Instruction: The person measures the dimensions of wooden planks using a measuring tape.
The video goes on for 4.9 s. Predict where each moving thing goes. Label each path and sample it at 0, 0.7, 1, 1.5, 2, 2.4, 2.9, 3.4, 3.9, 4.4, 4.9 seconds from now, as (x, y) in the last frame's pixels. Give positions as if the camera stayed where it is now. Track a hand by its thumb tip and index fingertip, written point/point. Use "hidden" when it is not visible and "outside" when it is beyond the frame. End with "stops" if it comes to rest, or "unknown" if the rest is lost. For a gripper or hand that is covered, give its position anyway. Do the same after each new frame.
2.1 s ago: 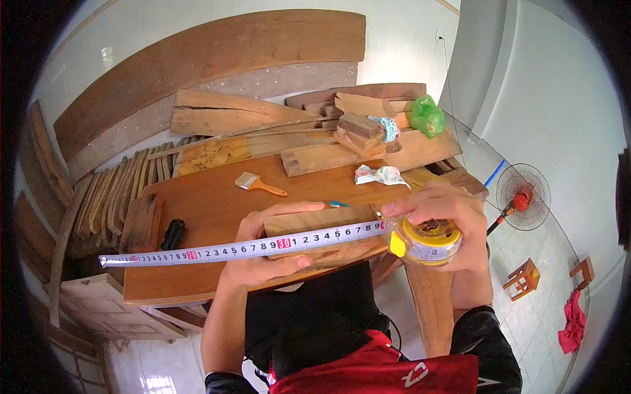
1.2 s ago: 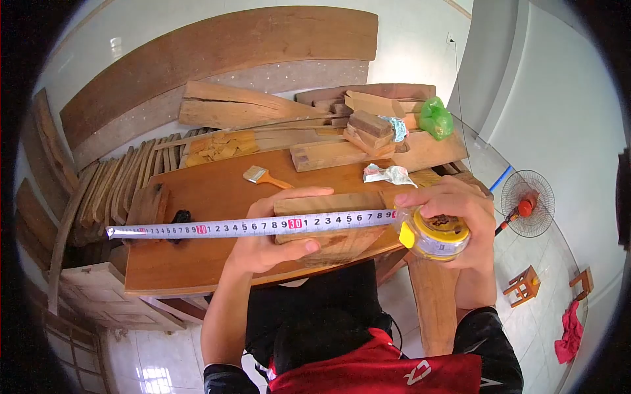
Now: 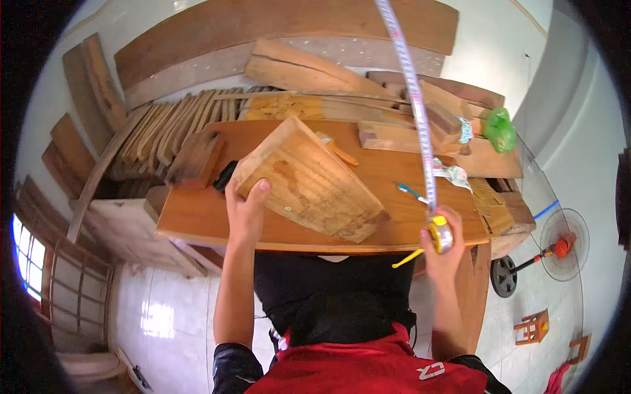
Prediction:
yellow tape measure: (440, 233) (405, 253) (385, 265) (355, 273) (351, 285) (348, 287) (335, 291) (331, 293) (340, 287) (338, 290) (328, 294)
short light wooden plank: (310, 183) (302, 225) (316, 231) (351, 232) (357, 228) stops
left hand: (266, 181)/(259, 154) (246, 237)/(236, 225) (263, 254)/(249, 236) (307, 278)/(294, 249) (286, 221)/(285, 218) (298, 212)/(284, 216) (299, 214)/(290, 216) (300, 227)/(301, 223) stops
right hand: (425, 231)/(438, 212) (392, 260)/(397, 239) (372, 272)/(376, 250) (344, 283)/(348, 256) (337, 297)/(341, 268) (328, 297)/(334, 266) (317, 300)/(320, 269) (313, 303)/(318, 271) (326, 303)/(328, 267) (323, 308)/(324, 270) (313, 307)/(315, 272)

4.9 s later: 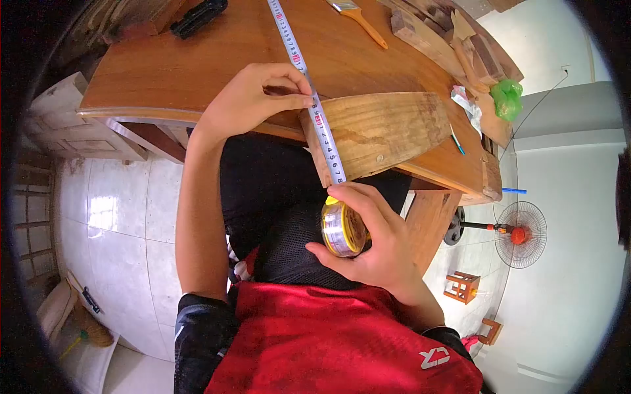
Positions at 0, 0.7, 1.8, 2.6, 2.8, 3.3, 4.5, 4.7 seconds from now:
yellow tape measure: (344, 226) (375, 220) (477, 162) (472, 165) (472, 163) (464, 158) (454, 156) (455, 156)
left hand: (307, 102)/(305, 97) (314, 104)/(318, 81) (230, 77)/(200, 55) (283, 134)/(279, 119) (282, 128)/(277, 116) (275, 123)/(272, 91) (241, 111)/(240, 97) (246, 109)/(242, 96)
right hand: (315, 245)/(335, 189) (349, 235)/(373, 185) (485, 174)/(472, 149) (458, 170)/(462, 149) (455, 165)/(464, 143) (453, 160)/(454, 150) (432, 163)/(446, 142) (432, 161)/(445, 142)

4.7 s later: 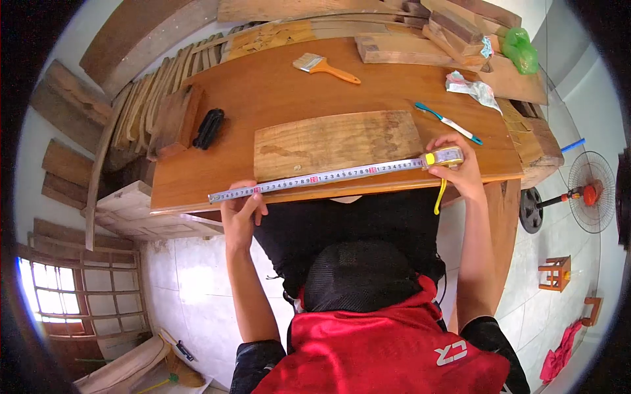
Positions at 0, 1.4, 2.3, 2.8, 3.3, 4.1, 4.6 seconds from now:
yellow tape measure: (444, 158) (448, 152) (450, 148) stops
right hand: (429, 171)/(436, 146) (433, 165)/(442, 143) (436, 155)/(444, 137) stops

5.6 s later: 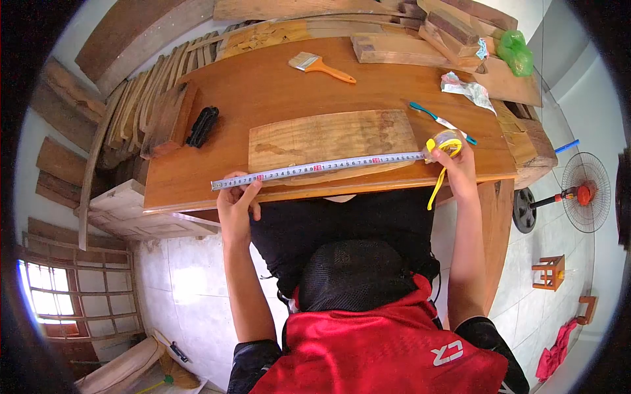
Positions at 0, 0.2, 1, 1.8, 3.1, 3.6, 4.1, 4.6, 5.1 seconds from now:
left hand: (256, 180)/(248, 175) (256, 179)/(248, 174) (239, 172)/(243, 184) stops
right hand: (433, 150)/(441, 133) (433, 153)/(443, 133) (437, 154)/(452, 135) (433, 151)/(455, 132) stops

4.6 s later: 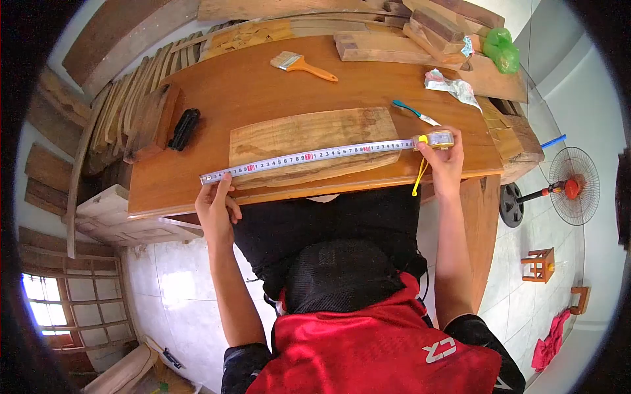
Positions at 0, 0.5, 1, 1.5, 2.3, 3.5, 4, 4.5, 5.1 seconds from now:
yellow tape measure: (435, 140) (434, 140) (433, 141) (433, 139) (440, 157) (348, 233) (342, 239) (332, 253) (333, 258)
short light wooden plank: (314, 147) (314, 147) (314, 147) (314, 147) (312, 149) (330, 153) stops
left hand: (225, 174)/(229, 180) (225, 174)/(229, 184) (226, 175)/(229, 187) (224, 176)/(230, 185) (240, 156)/(229, 131) (281, 213)/(261, 187) (279, 208)/(262, 185) (274, 208)/(264, 183) (269, 209)/(261, 185)
right hand: (419, 144)/(438, 128) (419, 144)/(438, 127) (420, 143)/(438, 127) (420, 144)/(438, 129) (435, 146)/(439, 139) (337, 242)/(330, 212) (332, 249)/(324, 218) (328, 260)/(311, 232) (331, 269)/(307, 238)

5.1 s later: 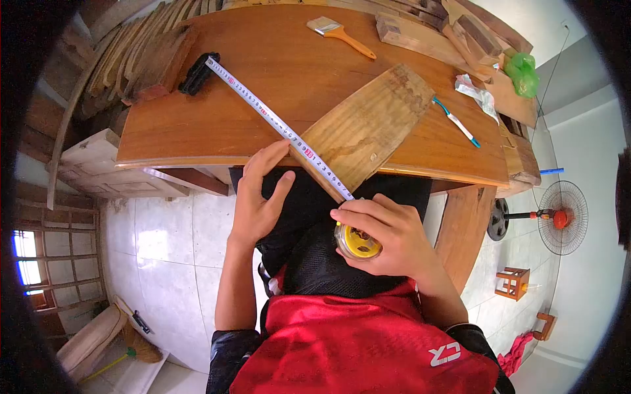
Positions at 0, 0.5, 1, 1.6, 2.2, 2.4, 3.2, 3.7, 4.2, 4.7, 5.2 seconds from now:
yellow tape measure: (359, 239) (371, 229) (376, 225) (377, 223) (374, 228) (372, 231) (370, 234) (372, 232) (373, 230) (419, 207) (443, 189)
short light wooden plank: (365, 131) (365, 131) (365, 131) (365, 131) (365, 131) (365, 131) (365, 131) (365, 131) (365, 131) (371, 134) (387, 139)
left hand: (290, 175)/(286, 147) (289, 175)/(287, 148) (289, 175)/(288, 148) (290, 174)/(288, 148) (288, 172)/(288, 149) (288, 172)/(288, 149) (290, 174)/(287, 149) (291, 174)/(288, 148) (291, 175)/(287, 149) (305, 193)/(294, 159) (322, 218)/(324, 194)
right hand: (351, 251)/(338, 214) (352, 251)/(352, 205) (355, 253)/(356, 203) (357, 250)/(358, 201) (352, 247)/(353, 202) (351, 248)/(350, 204) (351, 248)/(345, 208) (353, 249)/(348, 204) (354, 248)/(350, 202) (394, 217)/(409, 180) (438, 184)/(438, 161)

